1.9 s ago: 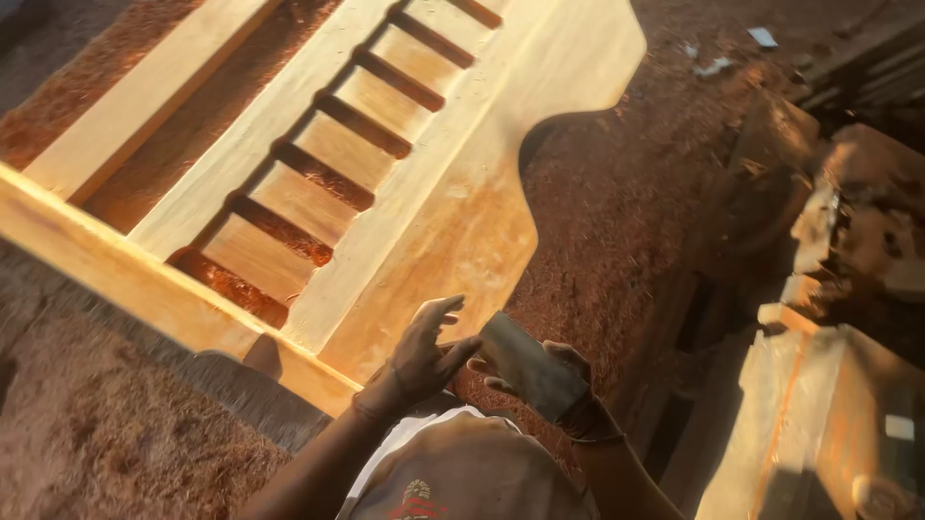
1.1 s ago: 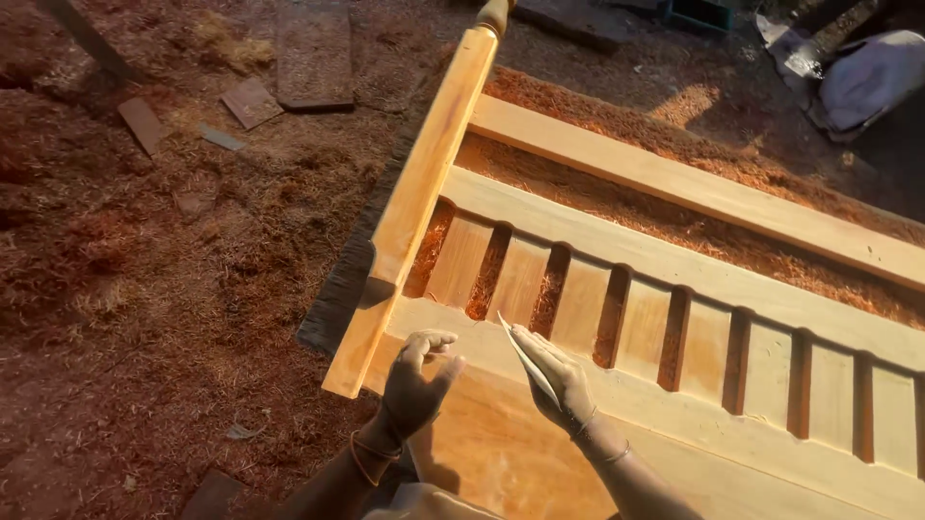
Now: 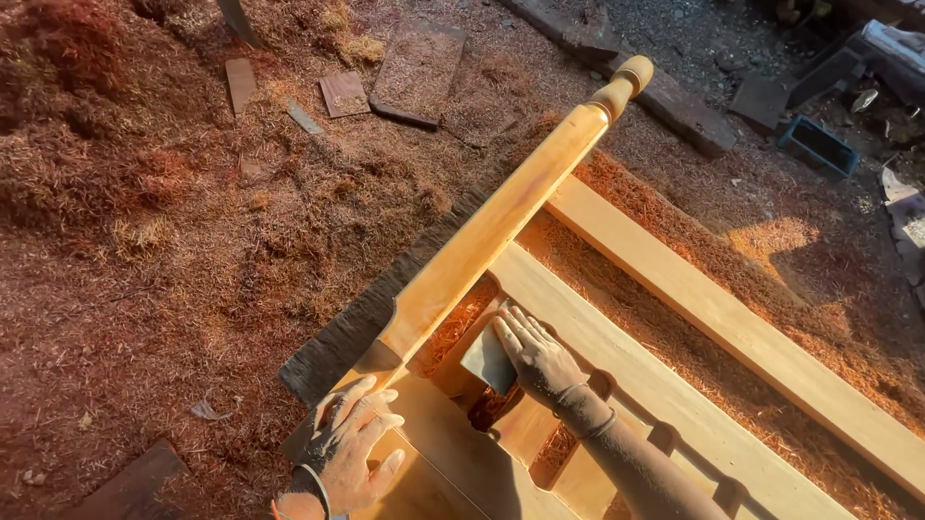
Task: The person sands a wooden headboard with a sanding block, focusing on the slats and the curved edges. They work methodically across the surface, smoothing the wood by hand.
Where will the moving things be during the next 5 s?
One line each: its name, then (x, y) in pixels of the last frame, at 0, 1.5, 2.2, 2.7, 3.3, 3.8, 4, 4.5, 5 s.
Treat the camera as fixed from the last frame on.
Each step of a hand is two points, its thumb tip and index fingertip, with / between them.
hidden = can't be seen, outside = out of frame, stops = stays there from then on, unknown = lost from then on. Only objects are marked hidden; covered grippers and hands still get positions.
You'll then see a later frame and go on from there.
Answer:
folded gray sandpaper: (494, 355) (481, 341) (471, 340) (472, 339) (499, 367) (489, 355) (478, 345) (485, 351) (492, 357)
left hand: (395, 451)/(394, 421) (384, 469)/(396, 407) (384, 473)/(392, 412) (385, 467)/(391, 415) (387, 453)/(390, 409) (385, 463)/(387, 413) (389, 465)/(395, 414) (382, 453)/(387, 411) (379, 433)/(387, 404)
right hand: (514, 346)/(497, 316) (507, 331)/(482, 305) (496, 332)/(476, 307) (495, 337)/(478, 309) (519, 349)/(496, 327) (508, 348)/(486, 319) (497, 341)/(477, 314) (503, 344)/(485, 321) (508, 348)/(489, 320)

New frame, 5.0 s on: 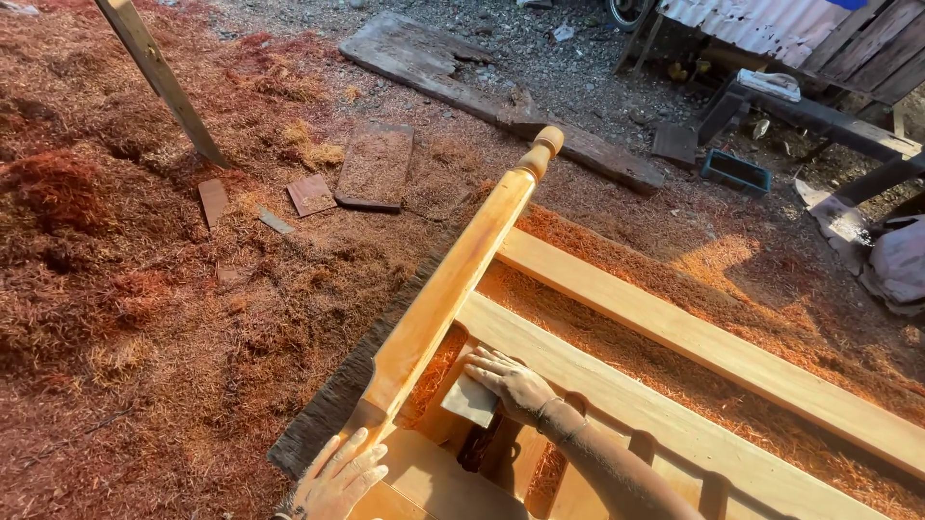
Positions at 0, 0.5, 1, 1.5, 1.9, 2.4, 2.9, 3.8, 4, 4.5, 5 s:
folded gray sandpaper: (474, 396) (471, 393) (460, 385) (452, 400) (455, 394) (453, 394) (454, 393) (450, 373) (470, 384) (461, 379) (451, 377)
left hand: (375, 492)/(380, 461) (384, 514)/(383, 466) (378, 498)/(383, 466) (373, 492)/(383, 470) (371, 492)/(381, 478) (366, 497)/(380, 471) (369, 496)/(383, 471) (382, 509)/(383, 458) (384, 506)/(378, 461) (387, 515)/(381, 470) outside/(388, 474)
right hand: (487, 385)/(465, 361) (484, 379)/(461, 363) (480, 387)/(455, 358) (472, 390)/(451, 375) (474, 391)/(454, 367) (476, 381)/(454, 366) (481, 389)/(455, 366) (473, 354)/(449, 345) (481, 369)/(460, 357) (477, 368)/(457, 355) (472, 373)/(450, 357)

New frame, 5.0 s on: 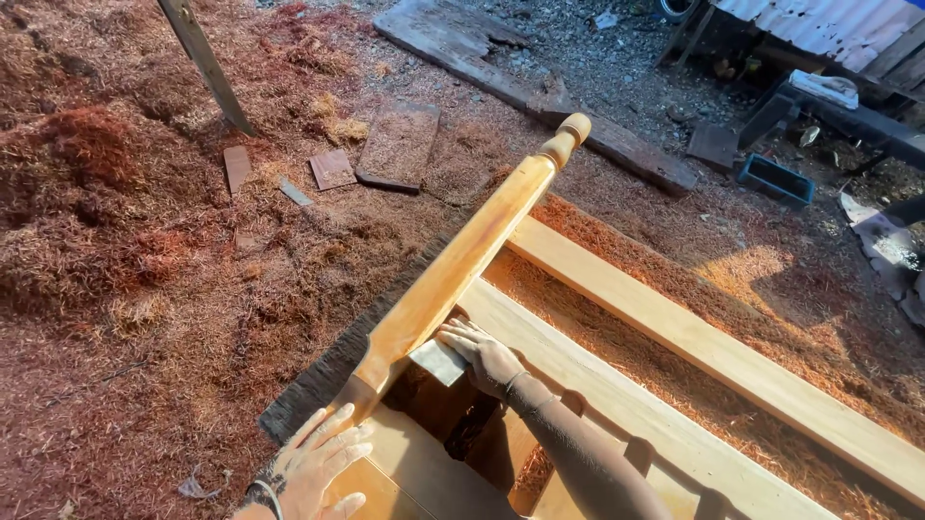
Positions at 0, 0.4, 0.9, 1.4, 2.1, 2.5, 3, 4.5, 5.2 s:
folded gray sandpaper: (441, 357) (546, 393) outside (492, 497) (530, 372) (476, 352) (462, 363) (472, 376) (458, 353)
left hand: (366, 492)/(367, 444) (357, 461)/(358, 418) outside/(465, 514) (423, 483)/(438, 472) (403, 425)/(419, 390) (379, 398)/(354, 352) (370, 413)/(353, 353) (375, 415)/(358, 361) (375, 404)/(356, 357)
right hand: (463, 355)/(442, 337) (552, 395)/(539, 362) outside/(505, 490) outside/(473, 518) (504, 390)/(509, 393) (459, 381)/(494, 393) (449, 394)/(480, 400) (451, 410)/(479, 407) (455, 380)/(465, 392)

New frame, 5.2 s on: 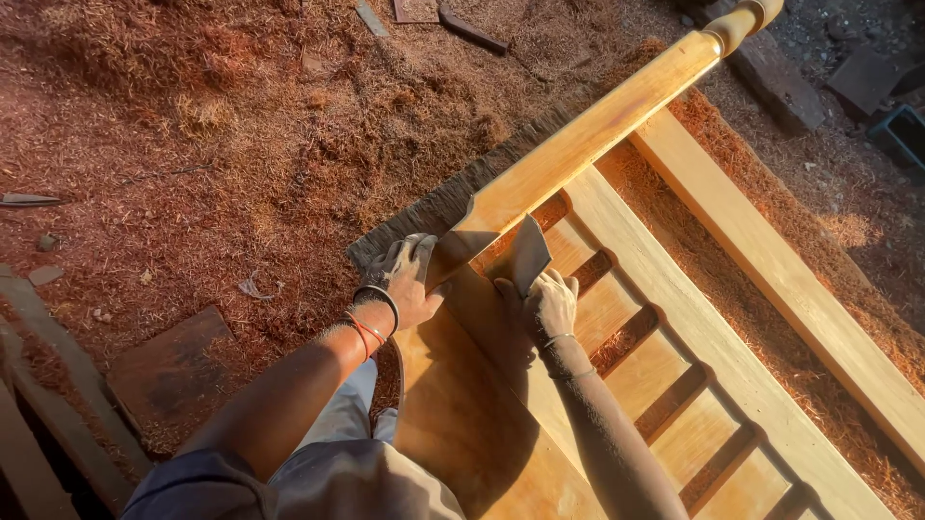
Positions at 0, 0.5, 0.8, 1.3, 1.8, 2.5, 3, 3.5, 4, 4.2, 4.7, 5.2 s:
folded gray sandpaper: (528, 257) (535, 278) (518, 251) (518, 254) (531, 260) (534, 266) (530, 256) (521, 243) (520, 244) (548, 282) (539, 279) (526, 258)
left hand: (442, 289)/(430, 237) (428, 305)/(427, 240) (436, 292)/(428, 238) (436, 293)/(429, 237) (437, 293)/(432, 237) (440, 289)/(434, 235) stops
right hand: (519, 283)/(526, 297) (510, 298)/(541, 307) (514, 278)/(518, 284) (515, 275)/(516, 277) (526, 286)/(531, 295) (509, 294)/(538, 308) (505, 285)/(528, 290) (518, 274)/(522, 282) (521, 265)/(522, 272) (521, 303)/(547, 314) (522, 306)/(545, 316) (507, 289)/(528, 294)

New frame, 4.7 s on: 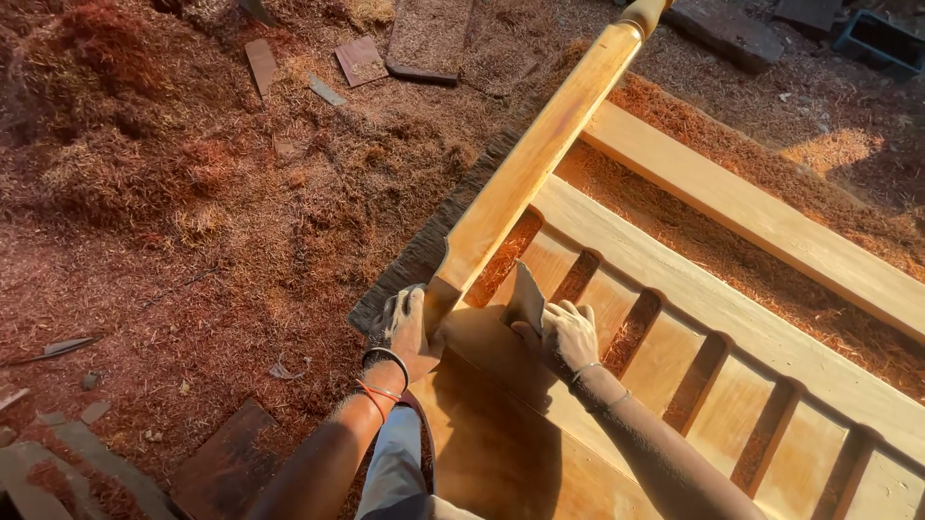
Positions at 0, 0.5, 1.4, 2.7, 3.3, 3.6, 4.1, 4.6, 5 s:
folded gray sandpaper: (526, 299) (509, 282) (603, 348) (569, 332) (595, 356) (558, 329) (569, 337) (585, 348) (567, 334)
right hand: (516, 329)/(541, 332) (499, 316)/(521, 315) (579, 376)/(613, 386) (555, 356)/(585, 364) (576, 379)/(610, 384) (545, 353)/(571, 356) (557, 362)/(585, 368) (566, 374)/(597, 378) (554, 359)/(585, 365)

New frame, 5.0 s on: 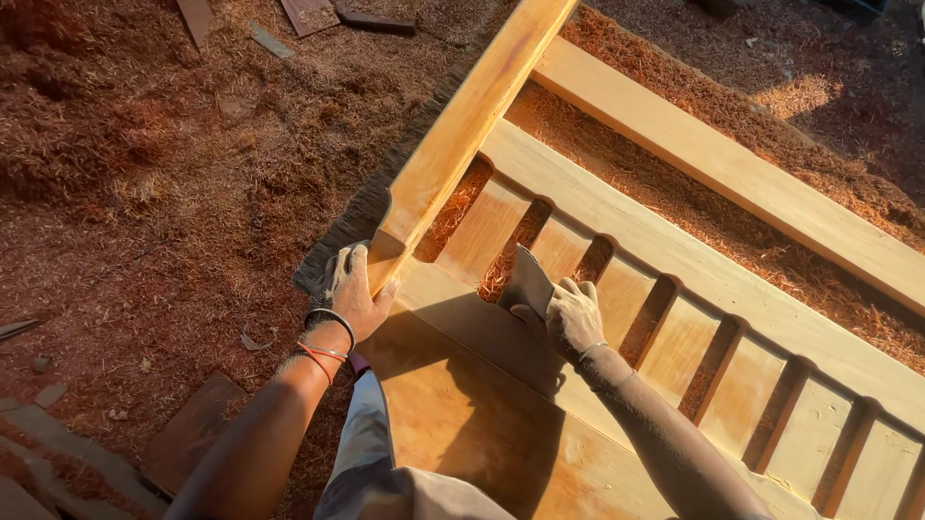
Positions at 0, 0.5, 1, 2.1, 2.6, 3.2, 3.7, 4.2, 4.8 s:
folded gray sandpaper: (529, 283) (544, 295) (556, 302) (646, 299) (631, 343) (623, 322) (627, 317) (618, 347) (592, 324)
left hand: (392, 282)/(362, 242) (392, 286)/(360, 248) (394, 288)/(364, 247) (390, 282)/(359, 240) (385, 283)/(352, 245) (486, 330)/(444, 304) (485, 329)/(450, 305) (485, 345)/(454, 317) (483, 340)/(453, 316)
right hand: (516, 308)/(547, 312) (526, 319)/(550, 308) (532, 326)/(559, 303) (609, 328)/(632, 320) (610, 364)/(624, 352) (611, 361)/(630, 334) (611, 351)/(621, 343) (610, 363)/(606, 350) (589, 342)/(593, 334)

